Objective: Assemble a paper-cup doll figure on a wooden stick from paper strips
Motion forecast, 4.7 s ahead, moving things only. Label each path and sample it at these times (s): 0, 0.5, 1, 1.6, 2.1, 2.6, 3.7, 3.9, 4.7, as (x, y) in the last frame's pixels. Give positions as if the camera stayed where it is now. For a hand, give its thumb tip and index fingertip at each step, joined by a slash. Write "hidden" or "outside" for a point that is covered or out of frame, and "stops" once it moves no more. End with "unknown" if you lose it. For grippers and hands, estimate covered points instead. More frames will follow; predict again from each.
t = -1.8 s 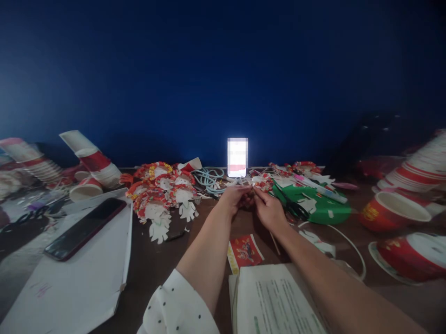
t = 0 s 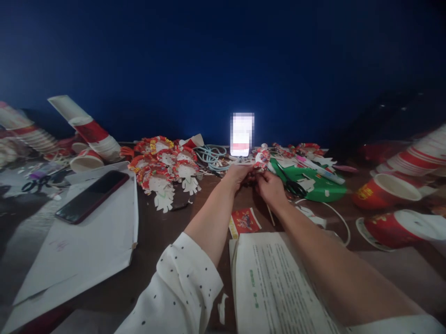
thin wooden stick: (267, 203) (265, 202) (265, 202) (270, 203) (262, 199) (261, 196) (261, 199) (261, 199) (267, 204)
red and white paper doll figure: (261, 161) (256, 165) (257, 164) (255, 162) (251, 165) (252, 166) stops
left hand: (256, 166)/(255, 167) (256, 165)/(254, 167) (257, 165)/(253, 169) (241, 157)/(241, 160) (242, 162)/(242, 163) unknown
right hand: (254, 171)/(254, 179) (254, 172)/(249, 170) (254, 174)/(250, 170) (260, 175)/(256, 170) (251, 178)/(248, 174) (250, 174)/(249, 164) stops

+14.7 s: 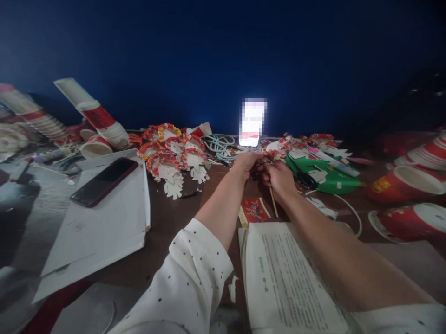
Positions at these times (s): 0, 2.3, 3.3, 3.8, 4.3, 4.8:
thin wooden stick: (271, 192) (270, 192) (268, 192) (263, 174) stops
red and white paper doll figure: (268, 156) (268, 155) (251, 146) (259, 145) (269, 150) (272, 156)
right hand: (260, 159)/(263, 160) (257, 163)/(256, 163) (254, 171)/(250, 161) (270, 159)/(276, 146) (275, 153)/(274, 154) (277, 157)/(272, 151)

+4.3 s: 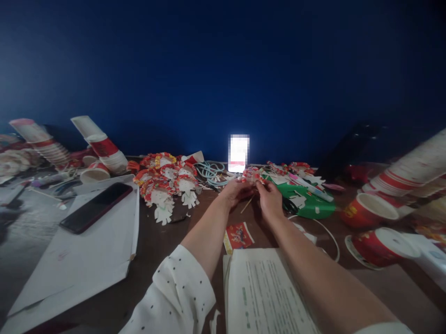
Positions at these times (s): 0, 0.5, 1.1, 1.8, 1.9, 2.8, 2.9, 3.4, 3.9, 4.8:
red and white paper doll figure: (252, 178) (255, 183) (252, 194) stops
left hand: (254, 183)/(251, 181) (260, 184)/(262, 174) (254, 185)/(259, 181) (253, 185)/(255, 184) stops

